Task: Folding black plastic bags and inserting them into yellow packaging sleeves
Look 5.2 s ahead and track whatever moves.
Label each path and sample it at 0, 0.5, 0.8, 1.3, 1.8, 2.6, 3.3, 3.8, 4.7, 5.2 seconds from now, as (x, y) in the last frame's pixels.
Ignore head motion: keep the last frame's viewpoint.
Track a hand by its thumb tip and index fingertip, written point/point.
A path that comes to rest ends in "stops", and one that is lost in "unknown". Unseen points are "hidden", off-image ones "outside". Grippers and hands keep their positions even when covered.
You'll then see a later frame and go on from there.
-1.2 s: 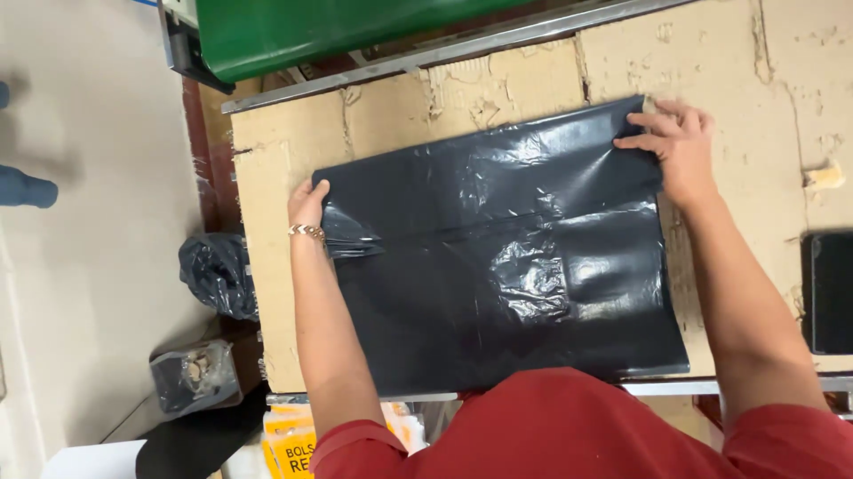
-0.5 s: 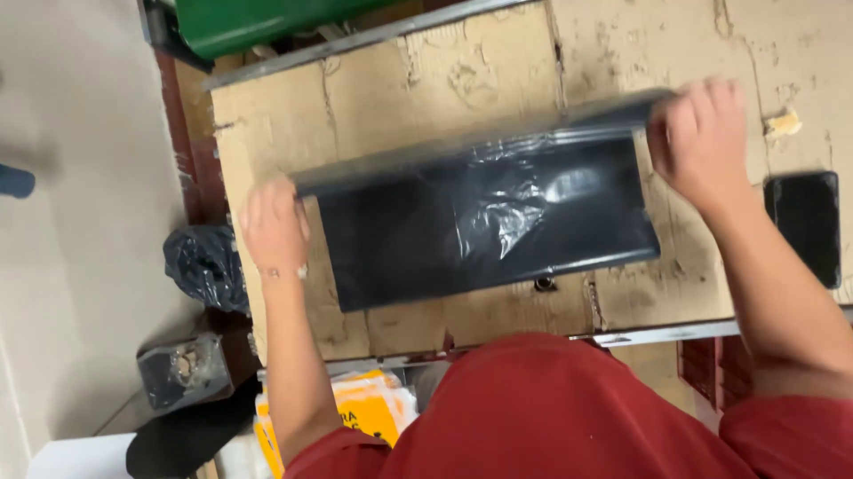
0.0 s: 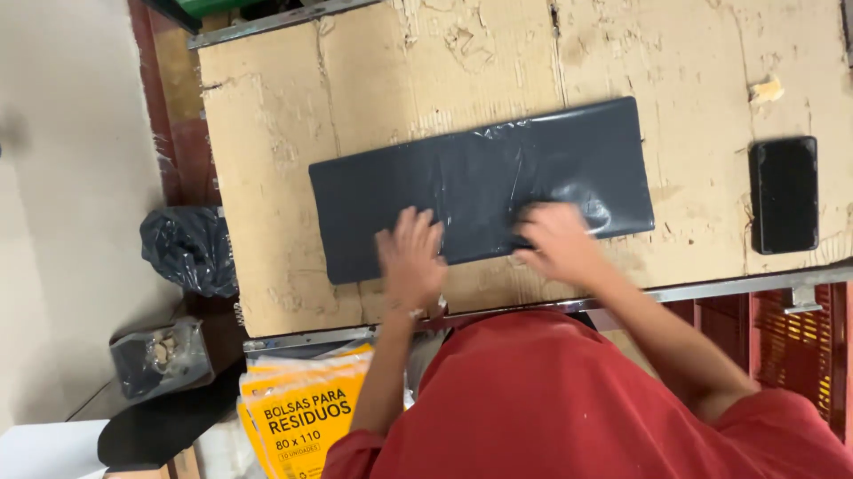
black plastic bags: (480, 190) (482, 192) (483, 194) (492, 201) (541, 204) (560, 240) (479, 193) (474, 202) (549, 231) (569, 255)
yellow packaging sleeve: (309, 426) (309, 426) (309, 426) (309, 426) (309, 426) (309, 426) (317, 432) (307, 433) (313, 226) (368, 147)
left hand: (438, 258)/(440, 224) (433, 196)/(405, 162) (407, 194)/(370, 160) (423, 282)/(418, 283) (449, 192)/(449, 199) (526, 240)/(522, 233) (393, 392)/(388, 401) (358, 422)/(357, 420) (402, 166)/(399, 169) (454, 189)/(450, 173)
right hand: (513, 252)/(519, 230) (505, 175)/(525, 135) (534, 157)/(558, 107) (449, 288)/(444, 247) (555, 258)/(546, 262) (600, 209)/(587, 147) (525, 186)/(521, 169) (518, 193)/(514, 173) (607, 235)/(608, 230) (632, 261)/(632, 260)

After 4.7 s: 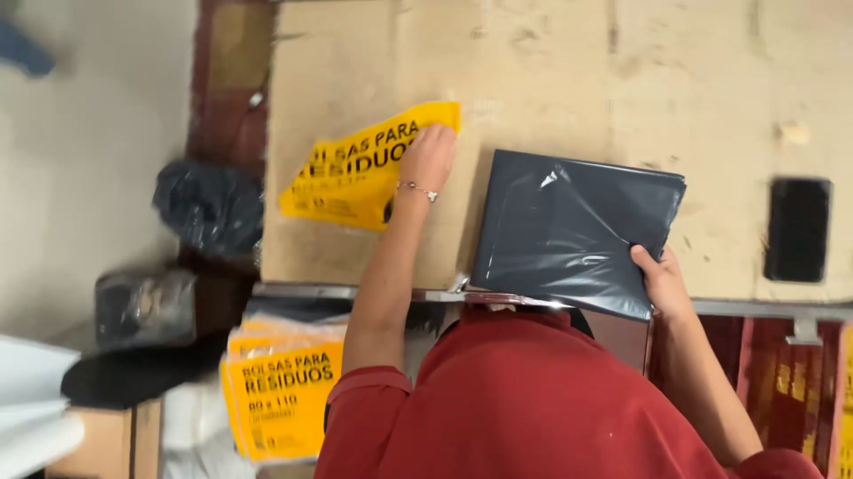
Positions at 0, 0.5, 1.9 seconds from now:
black plastic bags: (576, 232) (591, 257) (544, 252)
yellow packaging sleeve: (367, 169) (429, 112) (406, 117)
left hand: (452, 141)/(448, 144) (492, 177)/(490, 162) (439, 191)/(435, 192)
right hand: (633, 241)/(634, 238) (652, 271)/(652, 270) (600, 252)/(598, 252)

